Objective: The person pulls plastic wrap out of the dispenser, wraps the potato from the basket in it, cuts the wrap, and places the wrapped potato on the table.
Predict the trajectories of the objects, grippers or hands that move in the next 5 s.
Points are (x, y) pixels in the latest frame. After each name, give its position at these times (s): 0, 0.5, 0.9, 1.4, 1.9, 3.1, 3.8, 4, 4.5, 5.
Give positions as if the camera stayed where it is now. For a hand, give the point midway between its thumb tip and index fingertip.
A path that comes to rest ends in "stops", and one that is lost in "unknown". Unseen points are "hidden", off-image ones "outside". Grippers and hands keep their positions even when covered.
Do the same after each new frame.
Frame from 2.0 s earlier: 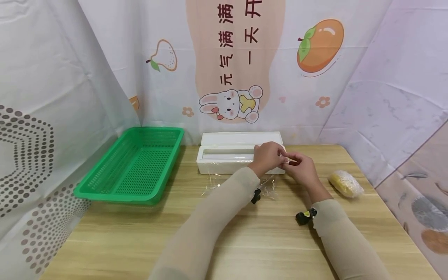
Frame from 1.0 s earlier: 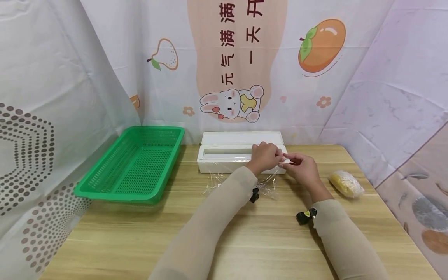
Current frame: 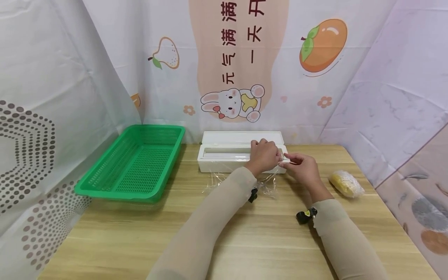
left hand: (280, 160) (278, 159) (276, 159) (269, 159) (257, 159) (228, 159) (211, 158) (205, 158) (198, 158) (200, 156)

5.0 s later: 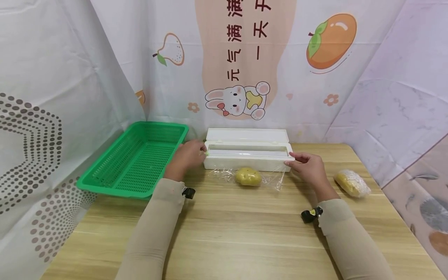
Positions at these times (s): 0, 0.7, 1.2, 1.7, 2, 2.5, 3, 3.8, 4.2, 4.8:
yellow potato: (248, 177) (248, 177) (248, 177) (248, 177) (248, 177) (249, 183) (251, 186) (250, 182) stops
clear plastic wrap sheet: (248, 173) (249, 174) (250, 175) (247, 178) (249, 181) (249, 183) (252, 186) (250, 182) stops
left hand: (205, 154) (218, 158) (217, 160) (215, 166) (215, 170) (212, 178) (221, 190) (218, 178) (233, 182) (233, 182)
right hand: (288, 159) (288, 158) (288, 160) (288, 166) (285, 172) (287, 181) (286, 183) (283, 180) (264, 174) (261, 184)

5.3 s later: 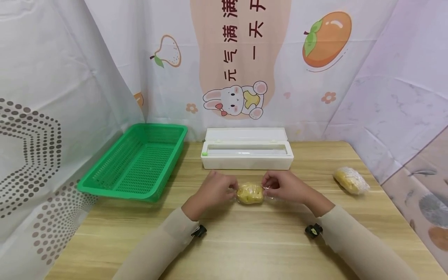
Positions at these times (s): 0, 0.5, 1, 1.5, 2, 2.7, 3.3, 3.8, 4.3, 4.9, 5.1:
left hand: (235, 195) (239, 201) (233, 205) (233, 195) (235, 189) (244, 210) (247, 210) (246, 209) (245, 207) (244, 202) (244, 201)
right hand: (262, 192) (261, 195) (259, 186) (261, 196) (257, 202) (263, 206) (261, 213) (256, 213) (256, 209) (253, 202) (250, 199)

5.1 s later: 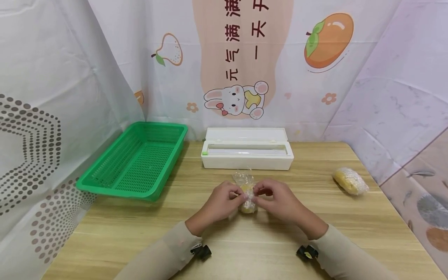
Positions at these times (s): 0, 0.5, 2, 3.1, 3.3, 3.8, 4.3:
yellow potato: (247, 198) (248, 199) (250, 201) (253, 202) (254, 202) (256, 201) (252, 197)
clear plastic wrap sheet: (246, 194) (248, 195) (249, 197) (253, 202) (254, 202) (262, 206) (254, 208)
right hand: (251, 199) (253, 195) (253, 190) (254, 187) (255, 191) (258, 196) (256, 192)

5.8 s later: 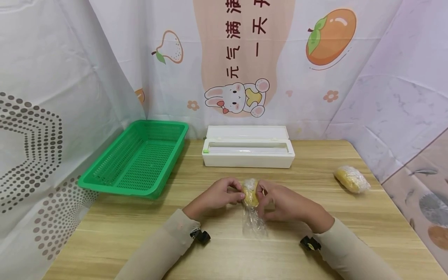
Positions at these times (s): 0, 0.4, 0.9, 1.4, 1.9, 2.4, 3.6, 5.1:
left hand: (242, 196) (243, 194) (245, 191) (240, 199) (242, 208) (244, 202) (246, 191) (245, 203)
right hand: (260, 220) (259, 225) (257, 203) (257, 196) (257, 195) (257, 197) (250, 191) (250, 200)

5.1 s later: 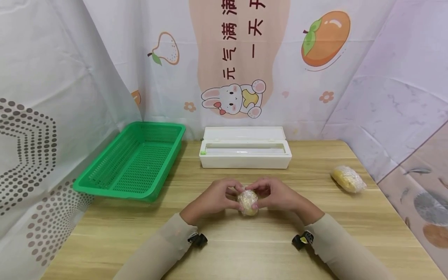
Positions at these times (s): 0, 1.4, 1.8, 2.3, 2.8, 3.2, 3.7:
yellow potato: (248, 202) (247, 202) (248, 201) (247, 197) (246, 194) (246, 189) (247, 190)
clear plastic wrap sheet: (248, 202) (247, 202) (248, 201) (247, 197) (246, 194) (246, 189) (247, 190)
left hand: (243, 205) (236, 191) (237, 190) (236, 189) (238, 193) (238, 184) (239, 189)
right hand: (248, 201) (248, 195) (246, 199) (247, 196) (251, 196) (248, 192) (249, 188)

